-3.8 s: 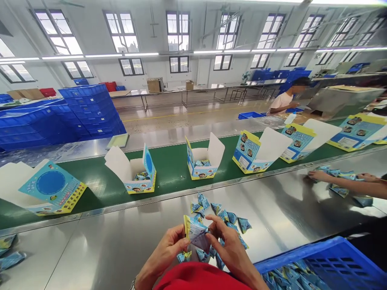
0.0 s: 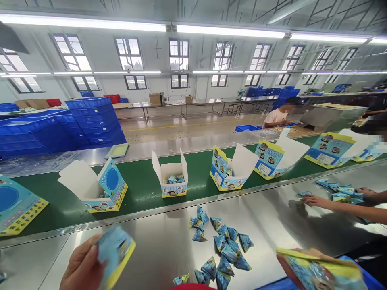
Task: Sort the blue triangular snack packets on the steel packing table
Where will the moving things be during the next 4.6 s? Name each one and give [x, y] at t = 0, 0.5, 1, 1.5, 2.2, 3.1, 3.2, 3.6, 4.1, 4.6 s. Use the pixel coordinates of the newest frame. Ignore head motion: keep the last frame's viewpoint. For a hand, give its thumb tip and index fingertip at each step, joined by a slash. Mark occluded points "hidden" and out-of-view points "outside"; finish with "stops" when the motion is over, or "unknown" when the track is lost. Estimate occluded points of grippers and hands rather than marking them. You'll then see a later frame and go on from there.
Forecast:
blue triangular snack packet: [115, 254] [143, 234] [164, 229] [217, 240] [239, 241] [260, 239] [264, 239] [274, 237] [311, 213] [302, 209]
blue triangular snack packet: hidden hidden [293, 255] [254, 234] [247, 261] [268, 259] [271, 259] [282, 258] [308, 226] [305, 222]
left hand: [102, 233]/[110, 237] [130, 229]/[132, 232] [153, 229]/[153, 232] [210, 229]/[201, 247] [236, 246]/[229, 256] [272, 243]/[261, 259] [274, 242]/[263, 258] [275, 237]/[259, 249] [279, 252]/[272, 254] [290, 258]/[286, 258]

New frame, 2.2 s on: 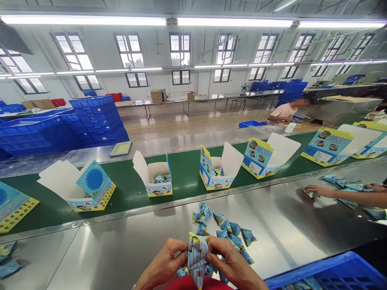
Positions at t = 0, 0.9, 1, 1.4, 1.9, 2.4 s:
blue triangular snack packet: [197, 248] [217, 247] [220, 247] [232, 246] [275, 221] [270, 215]
blue triangular snack packet: [198, 270] [219, 269] [222, 269] [235, 268] [270, 234] [270, 230]
left hand: [192, 254]/[182, 264] [221, 253]/[213, 269] [223, 252]/[215, 268] [230, 246]/[216, 258] [240, 260]/[233, 262] [252, 266]/[250, 266]
right hand: [203, 252]/[213, 260] [225, 258]/[230, 261] [227, 259]/[233, 263] [239, 258]/[246, 262] [286, 232]/[283, 245] [280, 226]/[281, 239]

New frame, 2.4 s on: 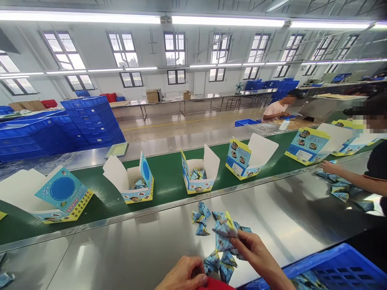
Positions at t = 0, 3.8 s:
left hand: [204, 282]/[202, 282] [250, 208]/[246, 222]

